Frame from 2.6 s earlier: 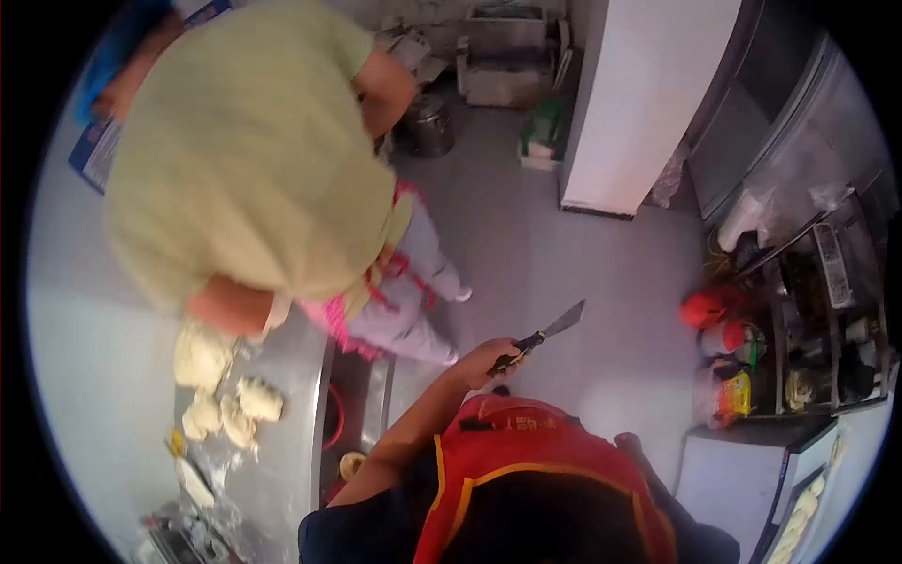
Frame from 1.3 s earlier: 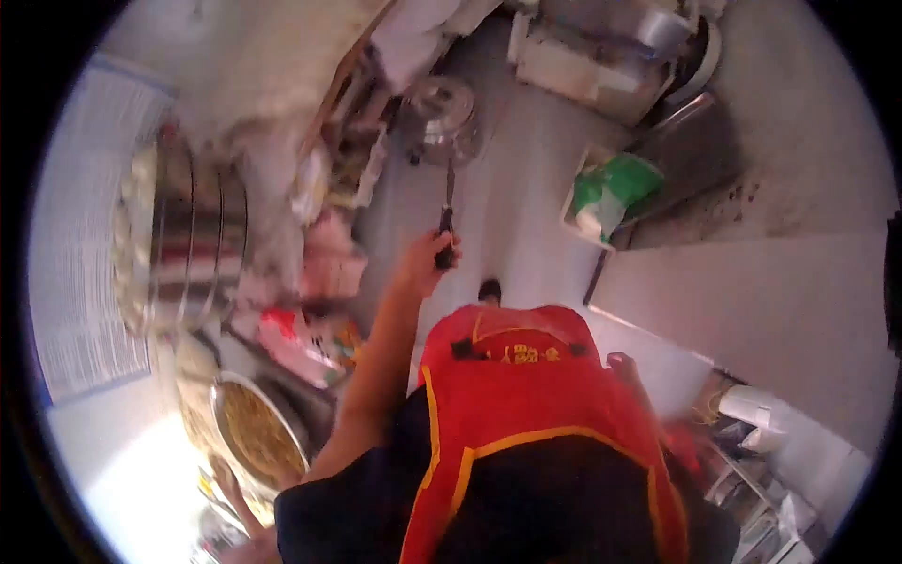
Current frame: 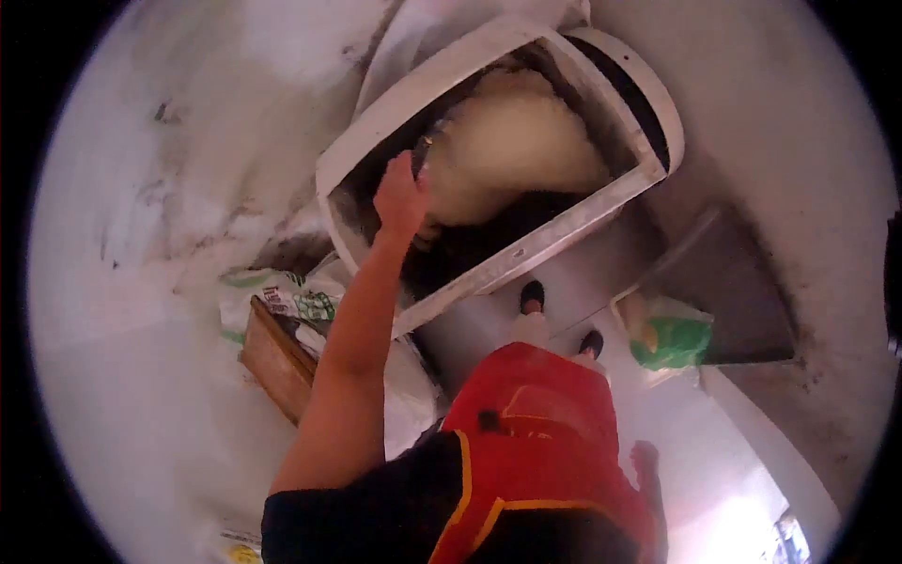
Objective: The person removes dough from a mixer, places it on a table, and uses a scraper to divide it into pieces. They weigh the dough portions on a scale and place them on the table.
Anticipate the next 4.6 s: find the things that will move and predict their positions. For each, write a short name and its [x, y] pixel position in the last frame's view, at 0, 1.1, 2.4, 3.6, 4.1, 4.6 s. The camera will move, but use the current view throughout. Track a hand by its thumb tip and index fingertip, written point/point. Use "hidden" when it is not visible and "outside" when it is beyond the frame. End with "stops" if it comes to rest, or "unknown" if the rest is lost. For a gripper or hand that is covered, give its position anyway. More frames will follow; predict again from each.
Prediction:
metal putty knife with black and yellow handle: [424, 148] [465, 84] [428, 124] [458, 147] [511, 82] [535, 72]
left hand: [425, 168]/[407, 154] [471, 93]/[462, 93] [435, 135]/[417, 130] [452, 165]/[443, 164] [506, 81]/[507, 91] [536, 71]/[541, 76]
right hand: [632, 446]/[633, 446] [585, 432]/[587, 433] [594, 424]/[596, 420] [625, 396]/[622, 398] [623, 399]/[618, 402] [617, 389]/[612, 389]

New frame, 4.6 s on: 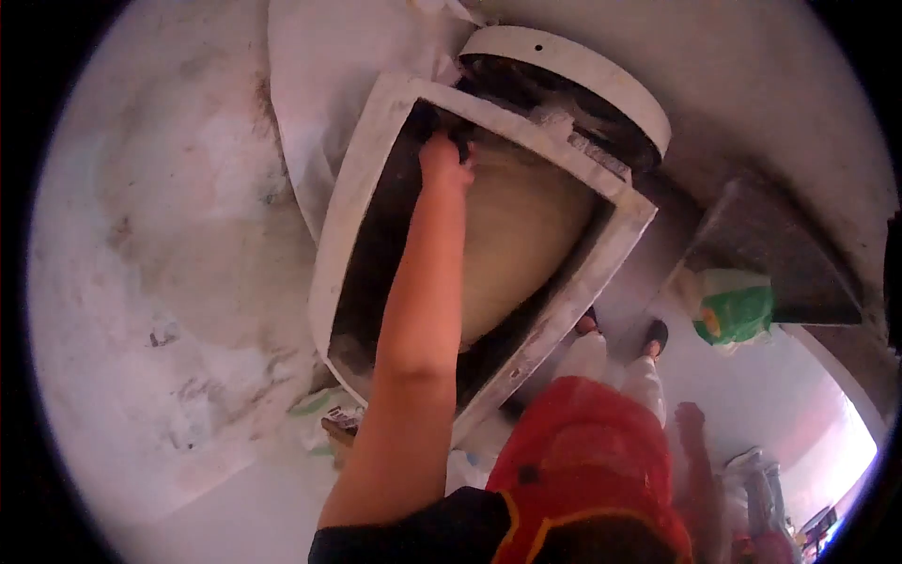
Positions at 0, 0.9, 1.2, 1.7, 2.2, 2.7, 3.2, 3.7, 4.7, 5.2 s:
metal putty knife with black and yellow handle: [440, 127] [424, 152] [426, 136] [440, 137] [429, 173] [420, 157] [443, 131] [389, 228] [393, 197] [410, 170]
left hand: [440, 126]/[449, 128] [411, 148]/[421, 151] [417, 133]/[424, 131] [437, 126]/[444, 127] [423, 180]/[435, 189] [410, 157]/[416, 161] [438, 133]/[448, 134] [394, 267]/[390, 260] [396, 210]/[380, 202] [403, 184]/[396, 167]

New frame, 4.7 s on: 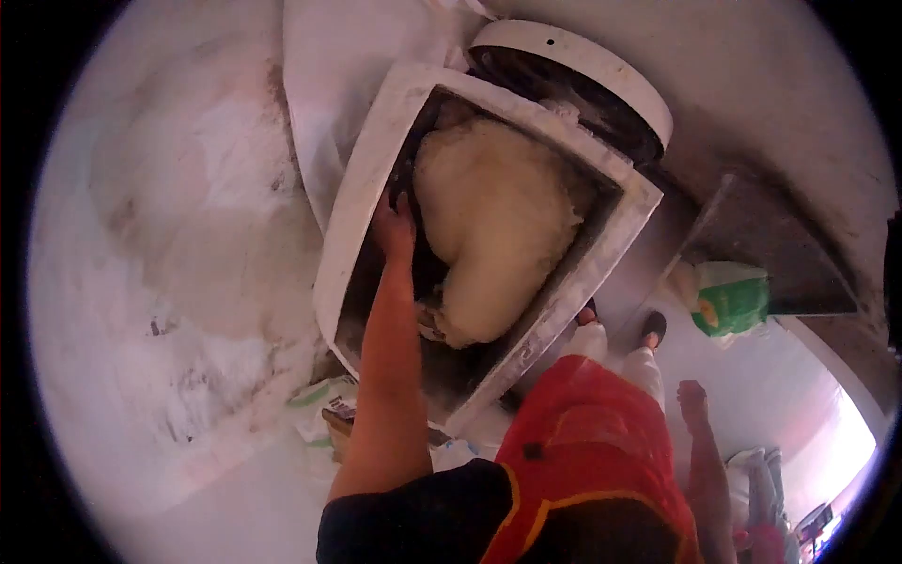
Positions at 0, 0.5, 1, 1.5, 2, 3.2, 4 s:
metal putty knife with black and yellow handle: [397, 183] [415, 157] [406, 222] [438, 236] hidden [476, 253] hidden
left hand: [401, 196]/[385, 188] [408, 170]/[401, 154] [415, 268]/[403, 256] [450, 269]/[434, 256] [401, 300]/[390, 280] [409, 403]/[384, 388] [408, 399]/[383, 404]
right hand: [684, 385]/[680, 386] [684, 393]/[680, 394] [700, 388]/[697, 390] [704, 399]/[702, 396] [712, 394]/[710, 389] [504, 316]/[516, 292] [586, 202]/[591, 198]

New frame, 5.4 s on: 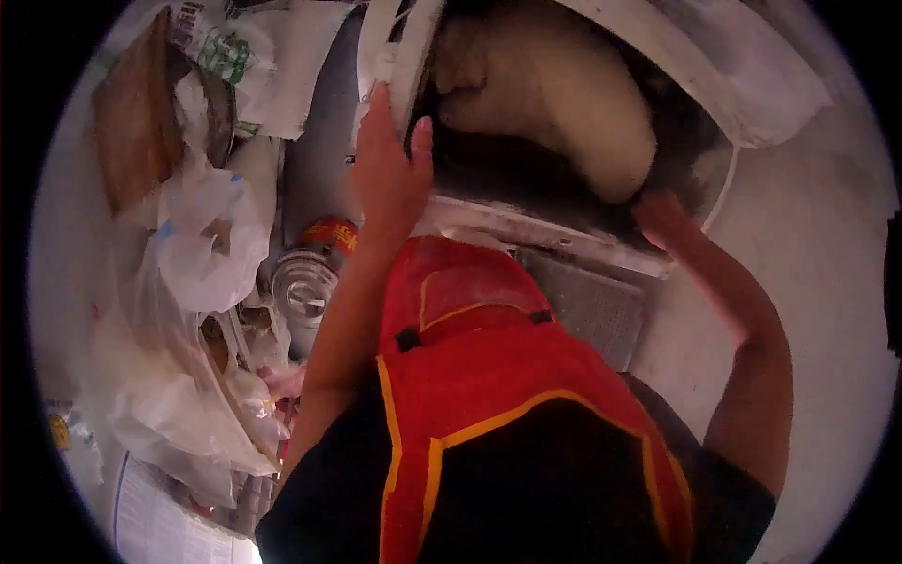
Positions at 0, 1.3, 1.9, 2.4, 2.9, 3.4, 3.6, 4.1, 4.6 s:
metal putty knife with black and yellow handle: hidden [638, 182] [680, 231] [686, 315] [598, 458] [482, 526] [460, 529] [439, 534] [436, 538]
left hand: [425, 121]/[379, 87] [435, 132]/[393, 96] [547, 135]/[548, 98] [530, 161]/[545, 111] [535, 119]/[553, 88] [621, 359]/[640, 352] [506, 477]/[516, 472] [464, 507]/[468, 503] [480, 509]/[481, 508]
right hand: [649, 225]/[646, 222] [659, 195]/[659, 187] [688, 272]/[691, 255] [676, 358]/[688, 346] [585, 484]/[587, 471] [469, 535]/[472, 528] [450, 538]/[453, 531] [436, 540]/[437, 536] [438, 542]/[439, 538]

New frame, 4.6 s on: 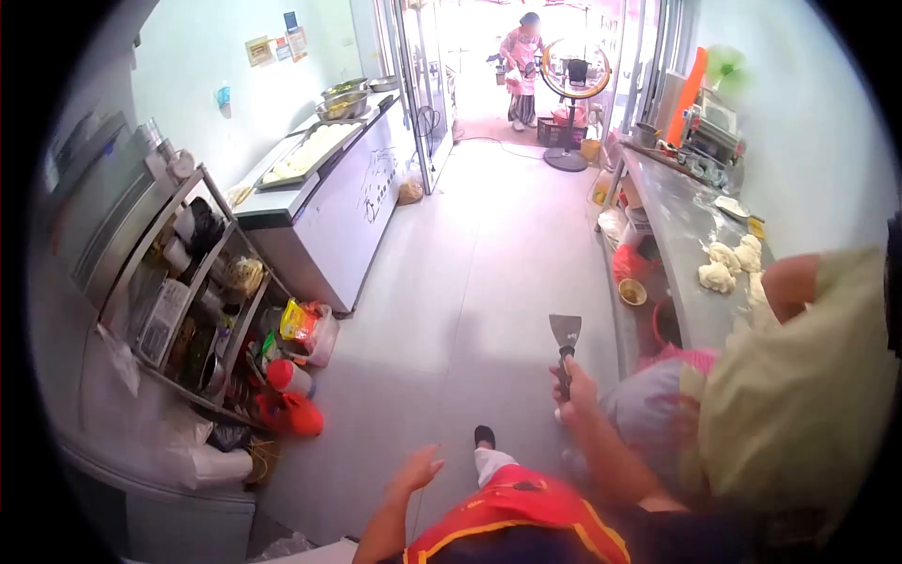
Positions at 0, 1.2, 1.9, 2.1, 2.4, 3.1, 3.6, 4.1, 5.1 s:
metal putty knife with black and yellow handle: [567, 352] [609, 181] [650, 164] stops
metal scoop full of flour: [731, 207] [731, 207] [731, 207] [731, 207] [731, 207] [731, 207] [732, 219] [730, 196] [771, 250]
left hand: [444, 466]/[440, 446] [486, 205]/[486, 210] [546, 177]/[545, 182] [553, 171]/[552, 173] [563, 163]/[563, 163] [584, 162]/[582, 166] [585, 160]/[581, 164] [606, 163]/[602, 168] [687, 200]/[692, 194]
right hand: [569, 360]/[562, 366] [608, 179]/[605, 182] [647, 160]/[645, 164] [652, 164]/[650, 166] [655, 157]/[658, 161] [729, 214]/[724, 214] [738, 227]/[736, 230] [732, 207]/[729, 205] [784, 255]/[780, 258]

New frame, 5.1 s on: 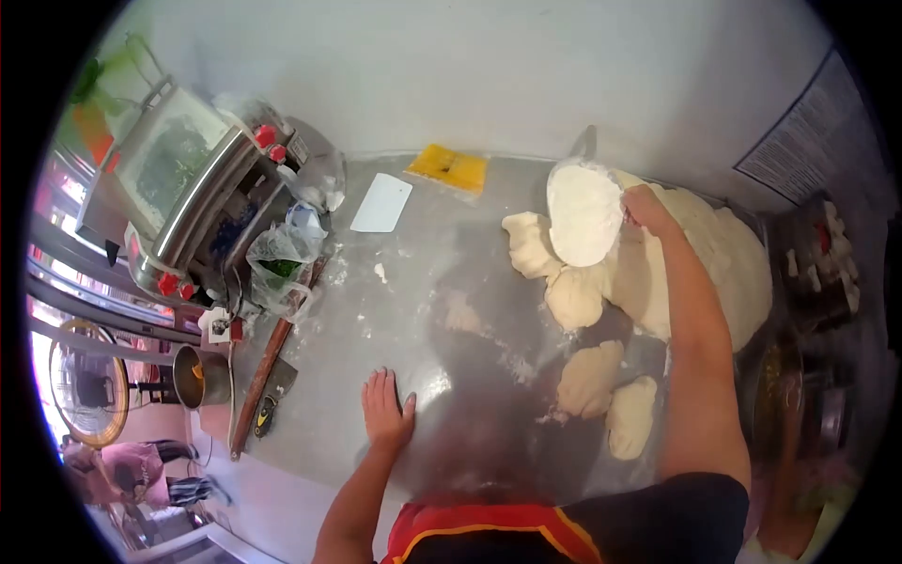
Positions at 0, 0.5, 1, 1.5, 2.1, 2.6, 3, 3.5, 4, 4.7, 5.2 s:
wide yellow hand brush: [448, 169] [448, 169] [448, 169] [448, 169] [446, 177] [405, 243] [430, 244] [340, 340] [370, 270] [426, 368] [427, 402]
white plastic dough scraper: [381, 203] [381, 203] [381, 203] [381, 203] [381, 203] [348, 238] [331, 294] [319, 380] [326, 460] [309, 436] [293, 426]
small lump of dough: [530, 244] [530, 244] [521, 250] [517, 241] [497, 257] stops
right hand: [623, 199]/[624, 213] [610, 189]/[618, 193] [518, 256]/[511, 230] [516, 274]/[504, 267] [452, 185]/[465, 157] [408, 234]/[407, 221] [432, 237]/[428, 224] [363, 345]/[356, 331] [390, 279]/[387, 271] [466, 382]/[455, 368] [443, 417]/[442, 401]

